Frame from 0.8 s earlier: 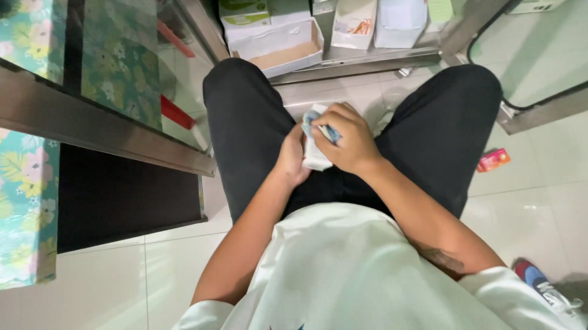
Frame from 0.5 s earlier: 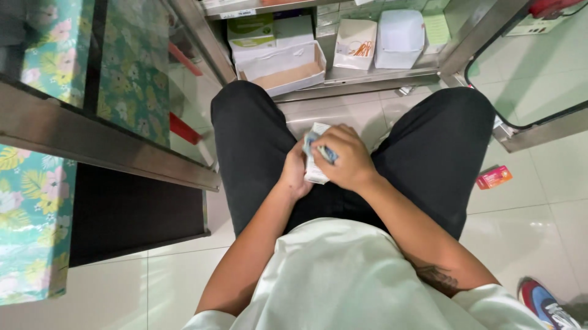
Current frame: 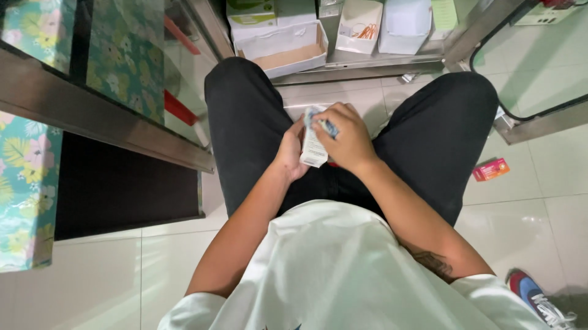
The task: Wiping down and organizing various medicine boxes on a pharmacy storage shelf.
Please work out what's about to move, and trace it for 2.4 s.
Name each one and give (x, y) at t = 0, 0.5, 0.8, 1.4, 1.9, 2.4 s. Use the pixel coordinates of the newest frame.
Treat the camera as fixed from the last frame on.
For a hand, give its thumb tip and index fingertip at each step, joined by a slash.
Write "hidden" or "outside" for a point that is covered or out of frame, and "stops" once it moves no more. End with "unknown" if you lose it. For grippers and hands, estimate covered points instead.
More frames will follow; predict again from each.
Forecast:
blue and white cloth: (323, 126) (329, 119) (318, 132) (325, 134) (310, 147) (313, 143)
right hand: (317, 125)/(316, 120) (322, 118)/(323, 114) (310, 133)/(312, 130) (313, 132)/(316, 130) (303, 148)/(306, 149) (304, 141)/(307, 140)

